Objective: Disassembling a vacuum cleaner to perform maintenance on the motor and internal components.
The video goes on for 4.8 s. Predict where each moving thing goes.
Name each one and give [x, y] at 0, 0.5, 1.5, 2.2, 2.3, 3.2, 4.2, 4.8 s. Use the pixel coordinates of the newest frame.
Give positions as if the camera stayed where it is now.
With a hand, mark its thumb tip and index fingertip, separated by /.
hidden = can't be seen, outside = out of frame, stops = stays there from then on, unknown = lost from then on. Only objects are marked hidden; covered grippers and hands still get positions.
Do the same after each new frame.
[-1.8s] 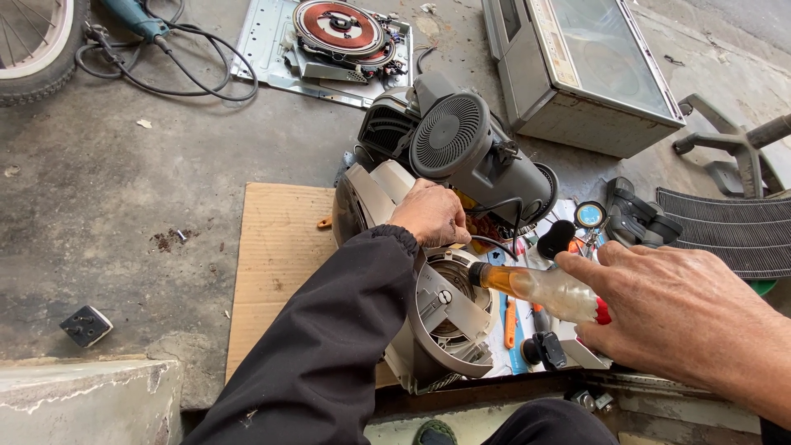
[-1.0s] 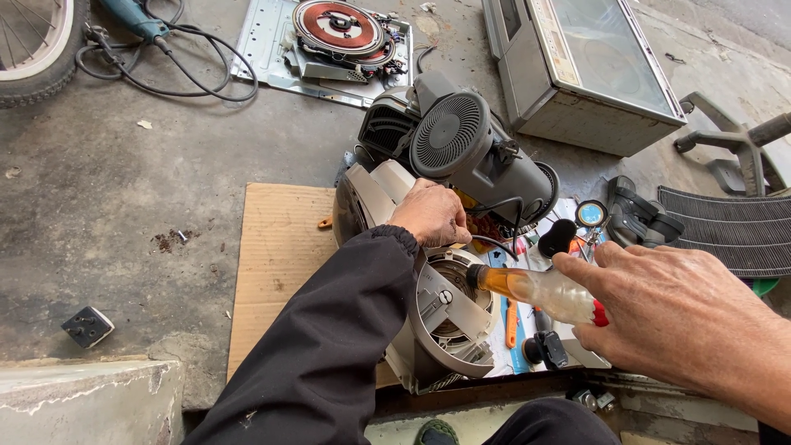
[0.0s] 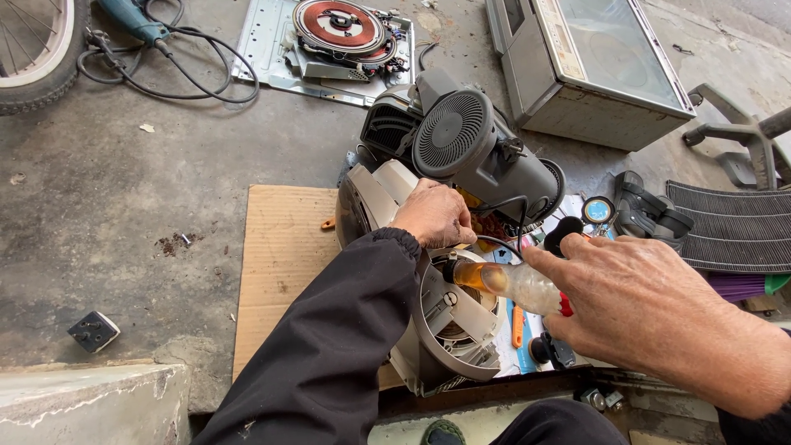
plastic oil bottle with red base: [517, 284] [544, 297] outside outside outside [565, 297] [554, 275] [554, 275]
small metal caster wheel: [592, 399] [592, 399] [592, 399] [592, 399] [592, 399] [592, 399] [604, 419] outside
black power cord: [501, 244] [504, 245] [504, 260] [494, 260] [492, 259] [496, 264] [473, 260] [455, 261]
left hand: [466, 240]/[460, 239] [468, 241]/[458, 241] [464, 249]/[455, 245] [452, 249]/[445, 245] [450, 249]/[442, 247] [456, 249]/[447, 249] [426, 244]/[419, 245] [405, 244]/[402, 243]
right hand: [549, 311]/[535, 246] [583, 334]/[571, 267] outside outside outside [540, 303]/[552, 299] [592, 416]/outside outside

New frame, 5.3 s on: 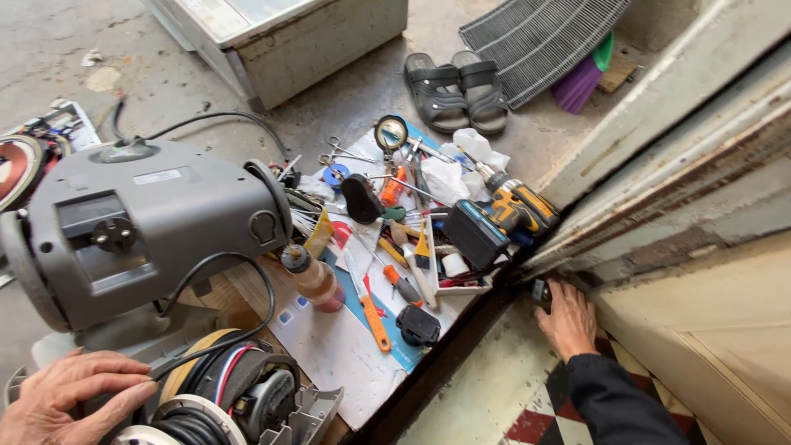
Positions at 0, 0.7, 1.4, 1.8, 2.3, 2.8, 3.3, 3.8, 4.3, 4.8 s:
black power cord: [241, 336] [238, 339] [236, 338] [237, 340] [237, 341] [235, 340] [236, 339] [229, 336] [192, 353] [123, 388]
left hand: [147, 399]/[142, 394] [138, 404]/[136, 403] [134, 408]/[133, 403] [132, 412]/[131, 407] [132, 408]/[132, 404] [132, 407]/[131, 404] [133, 405]/[131, 403] [134, 395]/[138, 393] [126, 394]/[125, 394] [135, 389]/[137, 385]
right hand: [538, 310]/[553, 281] [546, 303]/[560, 279] [553, 291]/[564, 279] [562, 284]/[557, 275] [539, 293]/[559, 286] [545, 285]/[569, 304] [547, 291]/[564, 294] [546, 297]/[566, 295] [388, 375]/[383, 356] [133, 392]/[130, 384]

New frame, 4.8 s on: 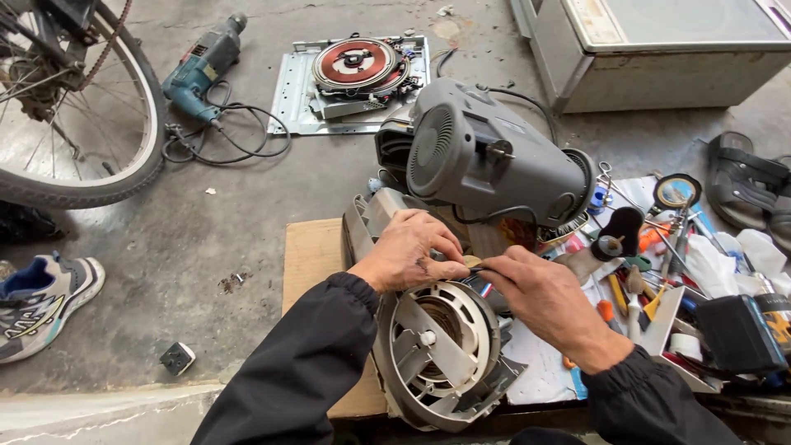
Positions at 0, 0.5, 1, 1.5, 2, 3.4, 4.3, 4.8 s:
black power cord: [480, 267] [548, 240] [481, 265] [520, 255] [476, 277] [611, 291] [601, 291] [589, 293]
right hand: [488, 275]/[482, 267] [579, 252]/[583, 243] [492, 272]/[492, 260] [545, 272]/[548, 267] [488, 285]/[487, 273] [671, 327]/[673, 332] [658, 343]/[658, 339] [634, 341]/[639, 337]

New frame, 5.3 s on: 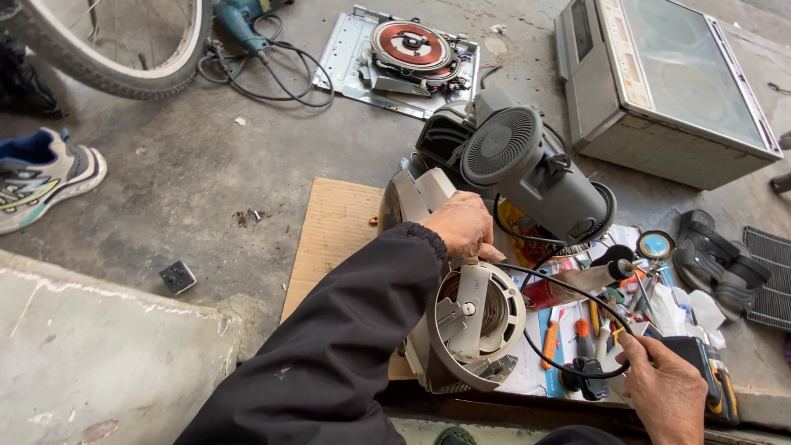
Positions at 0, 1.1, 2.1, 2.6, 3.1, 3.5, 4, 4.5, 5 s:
black power cord: [587, 294] [567, 288] [536, 279] [542, 286] [575, 294] [569, 298] [533, 282] [531, 293] [526, 282]
left hand: [497, 260]/[481, 254] [499, 251]/[482, 253] [505, 241]/[475, 258] [517, 241]/[482, 255] [512, 243]/[482, 259] stops
right hand: [624, 344]/[623, 350] [594, 332]/[596, 317] [549, 304]/[550, 281] [555, 306]/[548, 284] [598, 315]/[589, 302] [591, 326]/[582, 311] [534, 295]/[527, 281] [553, 297]/[543, 276] [541, 295]/[541, 293]

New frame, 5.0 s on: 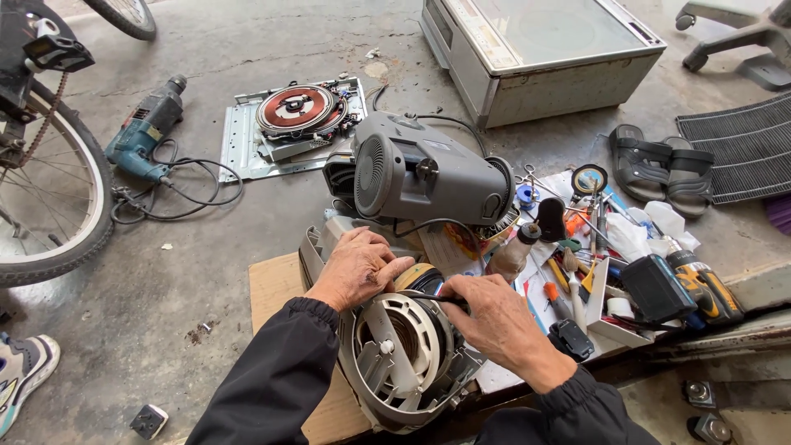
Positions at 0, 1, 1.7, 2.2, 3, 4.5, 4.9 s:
grey vacuum housing with wheels: [430, 173] [430, 173] [430, 173] [430, 173] [430, 173] [405, 172] [409, 180]
open vacuum body with motor and cord reel: [389, 324] [389, 324] [389, 324] [392, 328] [374, 332] stops
black power cord: [433, 297] [459, 278] [453, 268] [366, 251] stops
left hand: [407, 264]/[391, 281] [408, 258]/[386, 291] [397, 263]/[388, 275] [392, 270]/[382, 282] [349, 328]/[356, 341] [366, 357]/[359, 363] [365, 353]/[360, 365]
right hand: [444, 307]/[447, 303] [458, 265]/[470, 254] [435, 300]/[434, 299] [491, 291]/[480, 292] [466, 333]/[470, 333] [360, 162]/[391, 162] [437, 150]/[450, 174]

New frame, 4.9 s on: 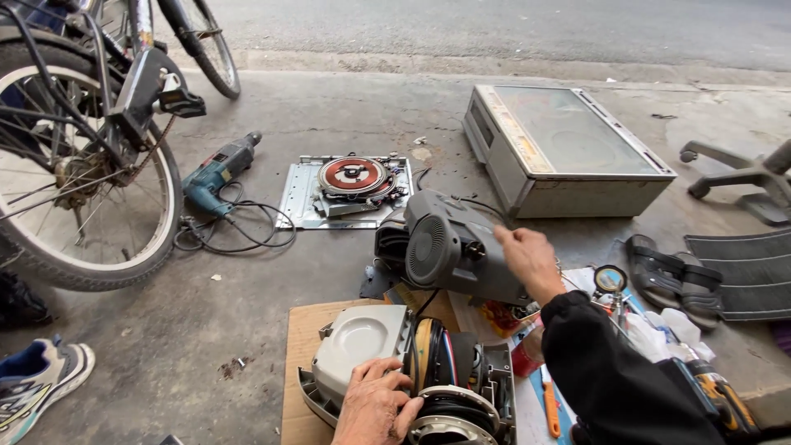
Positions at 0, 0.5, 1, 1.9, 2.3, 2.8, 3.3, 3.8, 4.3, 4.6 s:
grey vacuum housing with wheels: [470, 251] [472, 252] [476, 251] [485, 236] [491, 295] [486, 308] [465, 338] [445, 359] [415, 367] [424, 376]
black power cord: [424, 307] [424, 307] [424, 307] [424, 307] [421, 379] [406, 372] hidden hidden hidden hidden
left hand: [419, 405]/[411, 416] [416, 412]/[407, 416] [418, 417]/[409, 426] [429, 411]/[417, 414] [417, 402]/[421, 398] [410, 405]/[422, 394] [236, 374]/[282, 344] [300, 341]/[311, 339] [307, 345]/[298, 363] [323, 335]/[305, 354]
right hand: [500, 230]/[506, 252] [518, 279]/[493, 297] [530, 272]/[504, 270] [594, 255]/[566, 239] [619, 308]/[573, 299] [587, 314]/[545, 306] [591, 303]/[546, 295] [574, 300]/[529, 304] [528, 318]/[501, 347] [530, 321]/[513, 353]

